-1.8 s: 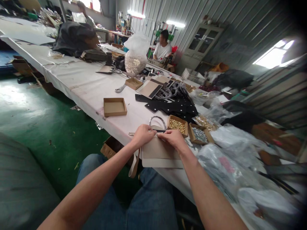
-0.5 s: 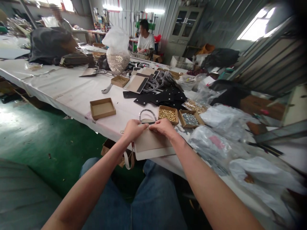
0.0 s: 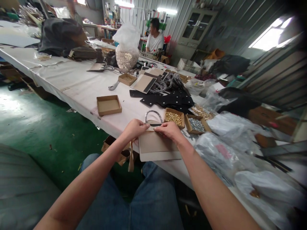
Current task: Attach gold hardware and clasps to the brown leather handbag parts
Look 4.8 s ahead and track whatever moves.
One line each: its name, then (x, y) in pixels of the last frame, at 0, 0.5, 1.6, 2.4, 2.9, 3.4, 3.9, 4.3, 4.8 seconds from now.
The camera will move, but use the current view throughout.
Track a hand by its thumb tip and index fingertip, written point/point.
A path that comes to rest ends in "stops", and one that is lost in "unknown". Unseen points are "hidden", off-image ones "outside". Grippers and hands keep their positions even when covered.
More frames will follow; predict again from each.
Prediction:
handbag panel with beige lining and handle: (158, 142) (157, 142) (137, 155) (137, 155) (137, 155) (137, 155) (146, 152) (150, 150) (154, 148)
strip of double-sided tape: (131, 155) (157, 93) (132, 160) (138, 164) (140, 154) (143, 134) (143, 136) stops
left hand: (151, 125)/(143, 132) (152, 91)/(148, 106) (135, 161)/(140, 164) (138, 166)/(145, 171) (141, 158)/(144, 168) (145, 139)/(148, 147) (146, 140)/(149, 147) (147, 141)/(149, 149) (146, 143)/(150, 150)
right hand: (154, 129)/(159, 131) (154, 129)/(159, 131) (158, 168)/(156, 139) (141, 165)/(143, 174) (145, 148)/(148, 148) (145, 124)/(146, 127) (144, 125)/(145, 126) (141, 126)/(142, 122) (142, 131)/(141, 123)

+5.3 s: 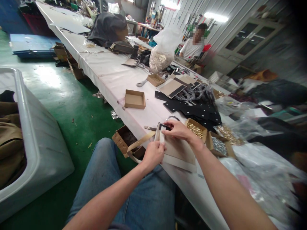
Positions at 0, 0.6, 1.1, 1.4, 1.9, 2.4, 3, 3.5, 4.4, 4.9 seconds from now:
strip of double-sided tape: (161, 139) (165, 146) (170, 155) (180, 170) (184, 171) (189, 167) (191, 148) (191, 147) (190, 147) (190, 150)
right hand: (163, 131)/(163, 126) (161, 130)/(162, 128) (190, 134)/(179, 129) (184, 169)/(178, 169) (186, 173)/(181, 183) (198, 162)/(195, 163) (195, 138)/(195, 141) (193, 138)/(193, 140) (191, 138)/(193, 134) (188, 141)/(187, 139)

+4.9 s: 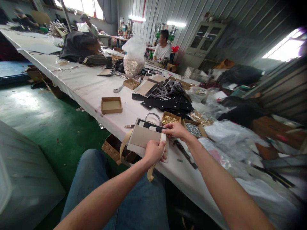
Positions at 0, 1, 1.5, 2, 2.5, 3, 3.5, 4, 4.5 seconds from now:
handbag panel with beige lining and handle: (146, 138) (146, 137) (145, 138) (149, 141) (151, 140) (150, 140) (150, 141) (150, 142) (174, 129)
strip of double-sided tape: (163, 139) (163, 141) (162, 144) (179, 157) (111, 137) (102, 136) (96, 137) (91, 139) (90, 142)
left hand: (166, 140)/(166, 152) (167, 142)/(167, 154) (165, 146)/(166, 155) (179, 162)/(177, 173) (113, 142)/(117, 145) (106, 141)/(107, 144) (101, 143)/(103, 145) (94, 146)/(99, 148) (93, 149)/(98, 151)
right hand: (161, 132)/(162, 130) (163, 135)/(162, 133) (163, 137)/(164, 135) (163, 139)/(163, 135) (164, 133)/(166, 135) (165, 139)/(165, 137) unknown

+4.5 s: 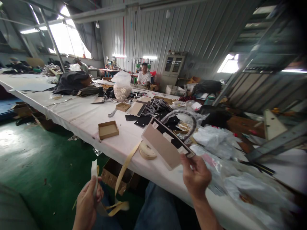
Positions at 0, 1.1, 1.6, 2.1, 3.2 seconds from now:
handbag panel with beige lining and handle: (166, 143) hidden hidden (88, 90) (105, 98)
strip of double-sided tape: (94, 171) hidden hidden (84, 167) (119, 156)

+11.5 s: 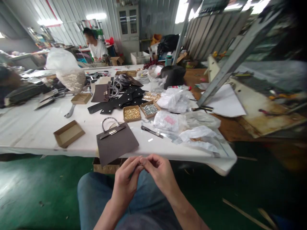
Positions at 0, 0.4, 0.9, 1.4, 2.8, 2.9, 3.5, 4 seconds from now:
small gold clasp: (142, 162) (134, 167) (133, 176) (131, 180) (130, 183) (131, 185) (131, 181) (128, 178)
left hand: (141, 167)/(146, 160) (133, 171)/(137, 164) (134, 180)/(135, 171) (133, 185)/(133, 176) (131, 188)/(132, 178) (131, 188)/(133, 178) (131, 182)/(133, 176) (127, 180)/(129, 175)
right hand: (140, 160)/(141, 165) (140, 169)/(137, 168) (139, 177)/(139, 177) (142, 181)/(133, 180) (138, 181)/(133, 181) (137, 182)/(132, 182) (134, 175)/(135, 182) (135, 181)/(131, 178)

